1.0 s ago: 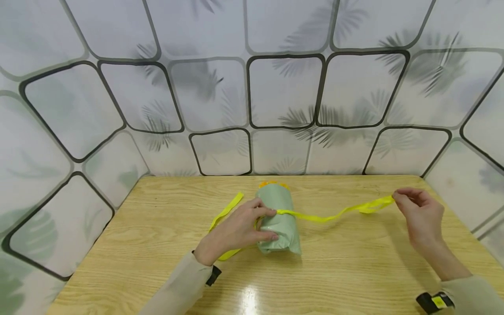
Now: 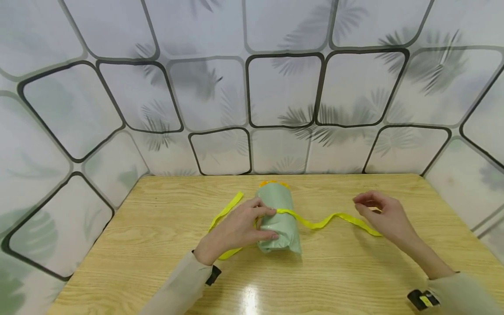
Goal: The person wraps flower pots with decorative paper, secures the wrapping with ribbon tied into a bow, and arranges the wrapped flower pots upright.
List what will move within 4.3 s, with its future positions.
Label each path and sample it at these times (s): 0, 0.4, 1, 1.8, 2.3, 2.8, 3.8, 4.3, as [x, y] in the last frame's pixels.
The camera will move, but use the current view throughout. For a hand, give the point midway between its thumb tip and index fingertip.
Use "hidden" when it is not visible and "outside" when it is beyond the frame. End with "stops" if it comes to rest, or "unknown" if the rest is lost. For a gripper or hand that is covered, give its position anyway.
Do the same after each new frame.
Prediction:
yellow ribbon: [285, 212] [284, 211] [281, 212] [275, 211] [270, 212] stops
left hand: [277, 225] [277, 225] [277, 225] [270, 224] [236, 208] [214, 220] [248, 229] [249, 199]
right hand: [354, 203] [299, 213] [292, 214] [276, 234] [277, 232] stops

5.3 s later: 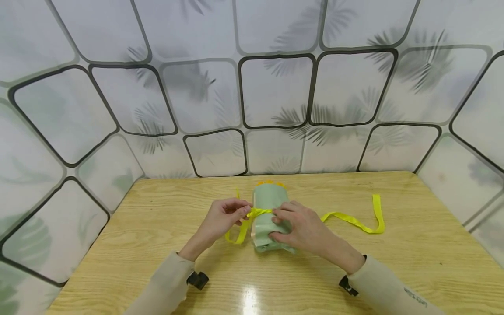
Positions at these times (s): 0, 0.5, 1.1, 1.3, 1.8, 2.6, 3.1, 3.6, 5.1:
right hand: [270, 227] [271, 231] [320, 203] [366, 204] [381, 221] [311, 184] [275, 189] [262, 201] [262, 204]

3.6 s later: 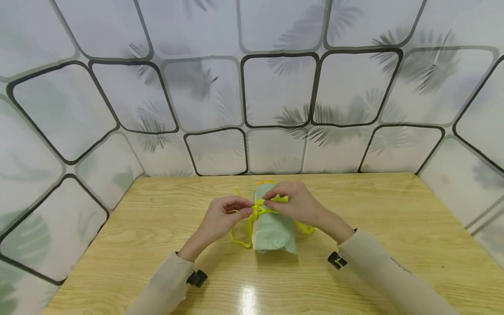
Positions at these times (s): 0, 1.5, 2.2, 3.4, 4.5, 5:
left hand: [253, 208] [251, 207] [261, 205] [253, 198] stops
right hand: [264, 201] [263, 204] [261, 203] [280, 219] [316, 228] [326, 226]

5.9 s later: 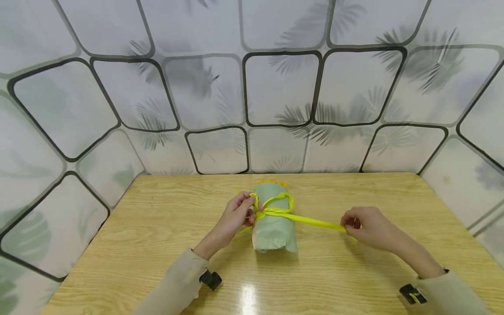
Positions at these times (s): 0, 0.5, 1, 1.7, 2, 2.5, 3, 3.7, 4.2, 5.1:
left hand: [255, 200] [254, 200] [254, 199] [257, 198] [257, 198] [265, 200] [272, 201] [272, 203] [272, 202] [273, 208]
right hand: [343, 227] [352, 228] [314, 216] [275, 220] [282, 218] [291, 217] [286, 221] [283, 213] [280, 205] [282, 209]

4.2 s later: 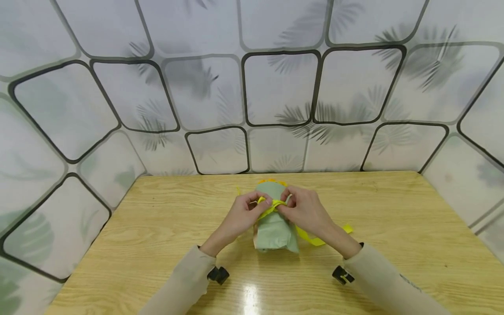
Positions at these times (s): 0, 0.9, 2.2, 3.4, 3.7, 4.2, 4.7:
left hand: [272, 202] [274, 208] [267, 201] [256, 196] [258, 191] [255, 195] [251, 200]
right hand: [280, 204] [283, 208] [276, 201] [289, 197] [283, 187] [297, 192] [305, 196]

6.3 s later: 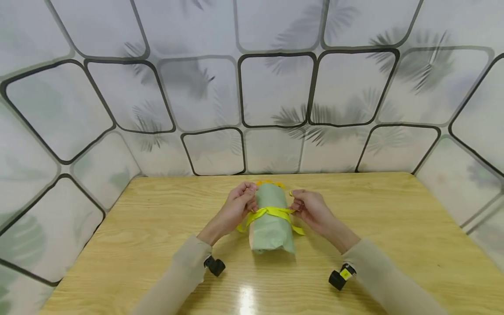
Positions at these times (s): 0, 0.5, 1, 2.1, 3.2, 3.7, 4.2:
yellow ribbon: [270, 210] [268, 209] [268, 209] [268, 210] [270, 209] [268, 216] [270, 222]
yellow flower pot wrapped in green paper: [271, 220] [271, 220] [271, 220] [270, 220] [270, 187] [269, 195] [271, 202]
left hand: [256, 189] [243, 204] [241, 208] [257, 223] [258, 198] [255, 204] [257, 210]
right hand: [292, 194] [292, 202] [295, 207] [279, 219] [280, 194] [280, 200] [281, 207]

